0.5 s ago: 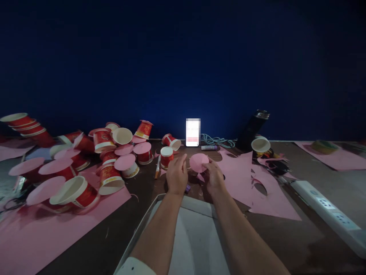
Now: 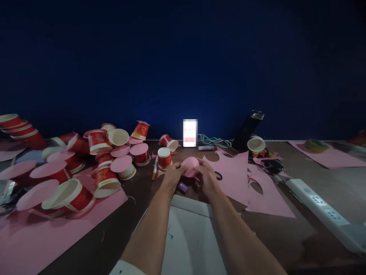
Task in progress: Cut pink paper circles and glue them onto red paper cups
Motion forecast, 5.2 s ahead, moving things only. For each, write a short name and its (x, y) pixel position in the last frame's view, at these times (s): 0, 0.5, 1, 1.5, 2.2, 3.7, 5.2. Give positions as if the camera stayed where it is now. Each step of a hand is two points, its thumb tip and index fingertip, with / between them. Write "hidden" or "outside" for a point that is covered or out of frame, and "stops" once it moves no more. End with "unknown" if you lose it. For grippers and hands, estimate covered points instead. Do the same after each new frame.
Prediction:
red paper cup: (165, 158) (165, 158) (164, 156) (164, 156) (183, 164) stops
white and purple glue stick: (206, 147) (206, 147) (203, 147) (211, 143) (212, 156) (198, 156) (182, 152)
left hand: (189, 165)/(189, 167) (185, 165)/(180, 157) (171, 161)/(164, 150) (172, 158)/(155, 150) (187, 170)/(180, 160) (187, 171)/(180, 164) (180, 169)/(181, 165)
right hand: (195, 168)/(193, 160) (208, 144)/(209, 140) (207, 152)/(206, 145) (215, 139)/(212, 140) (214, 154)/(207, 154) (193, 161)/(195, 152) (181, 158)/(182, 150)

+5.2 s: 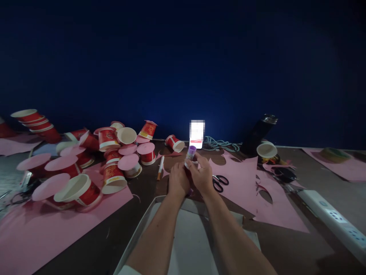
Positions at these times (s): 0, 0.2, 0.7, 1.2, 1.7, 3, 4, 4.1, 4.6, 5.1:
red paper cup: (188, 169) (188, 170) (189, 168) (192, 168) (190, 169) (194, 175) (194, 175) (194, 175) (192, 170) (191, 169)
white and purple glue stick: (190, 155) (191, 156) (194, 155) (207, 151) (194, 154) (200, 160) (197, 159) (196, 159) (214, 157) (215, 159)
left hand: (186, 171)/(187, 167) (186, 172)/(187, 166) (187, 172)/(187, 166) (194, 173)/(186, 165) (189, 174)/(187, 166) (198, 164)/(195, 160) (195, 162)/(193, 160) (194, 161)/(193, 160) (196, 169)/(177, 149) (197, 175)/(191, 161)
right hand: (188, 160)/(189, 152) (189, 158)/(190, 150) (192, 158)/(194, 150) (203, 154)/(206, 149) (192, 157)/(192, 152) (207, 164)/(204, 155) (210, 161)/(204, 157) (206, 163)/(201, 156) (221, 158)/(218, 155) (221, 157)/(218, 158)

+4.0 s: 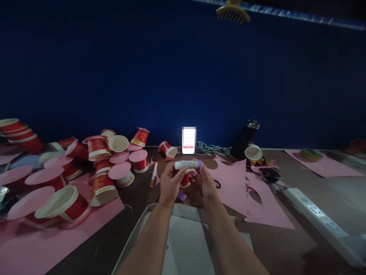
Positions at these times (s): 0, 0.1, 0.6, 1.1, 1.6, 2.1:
white and purple glue stick: (188, 164) (187, 164) (204, 161) stops
left hand: (186, 167)/(184, 165) (185, 166)/(184, 165) (189, 174)/(169, 155) (190, 180)/(183, 166) (191, 181)/(186, 168) (190, 182)/(186, 170)
right hand: (201, 165)/(195, 162) (196, 167)/(192, 161) (211, 162)/(208, 160) (211, 161)/(208, 162) (211, 161)/(208, 159) (205, 163)/(204, 160)

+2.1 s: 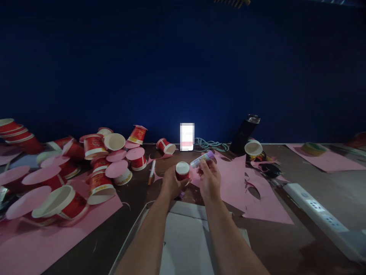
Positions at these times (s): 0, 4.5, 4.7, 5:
white and purple glue stick: (202, 159) (193, 161) (189, 162) (183, 162)
left hand: (188, 179)/(184, 167) (189, 180)/(178, 161) (188, 181)/(184, 168) (186, 181)/(184, 171)
right hand: (202, 160)/(201, 157) (192, 163)/(192, 159) (186, 166)/(188, 159) (182, 167)/(182, 161)

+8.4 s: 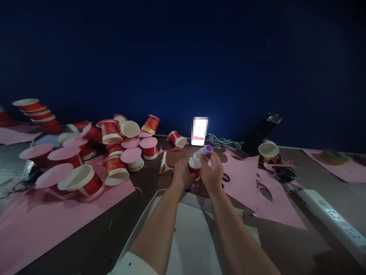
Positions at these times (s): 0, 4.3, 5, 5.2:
white and purple glue stick: (202, 153) (206, 154) (210, 150) (207, 150)
right hand: (203, 155)/(204, 150) (203, 158)/(204, 152) (207, 153)/(212, 146) (205, 154)/(210, 147)

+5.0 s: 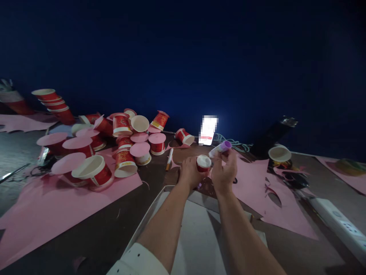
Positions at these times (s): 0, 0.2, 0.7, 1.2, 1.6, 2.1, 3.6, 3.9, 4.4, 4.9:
white and purple glue stick: (220, 149) (217, 149) (220, 149) (212, 152) (209, 154) (214, 151) (210, 155) (225, 154) (226, 160) (226, 160)
left hand: (206, 172)/(199, 160) (207, 172)/(199, 160) (207, 171)/(200, 161) (206, 171)/(199, 160) (205, 172)/(199, 161) (207, 172)/(199, 161) (200, 168)/(192, 157) (204, 167)/(192, 156) (193, 173)/(191, 172) (197, 190)/(198, 185)
right hand: (218, 152)/(222, 146) (215, 153)/(220, 146) (219, 151)/(220, 148) (211, 155)/(214, 148) (210, 156)/(211, 148) (212, 154)/(215, 147) (208, 158)/(210, 152) (226, 154)/(223, 152) (233, 156)/(228, 160) (231, 156)/(228, 161)

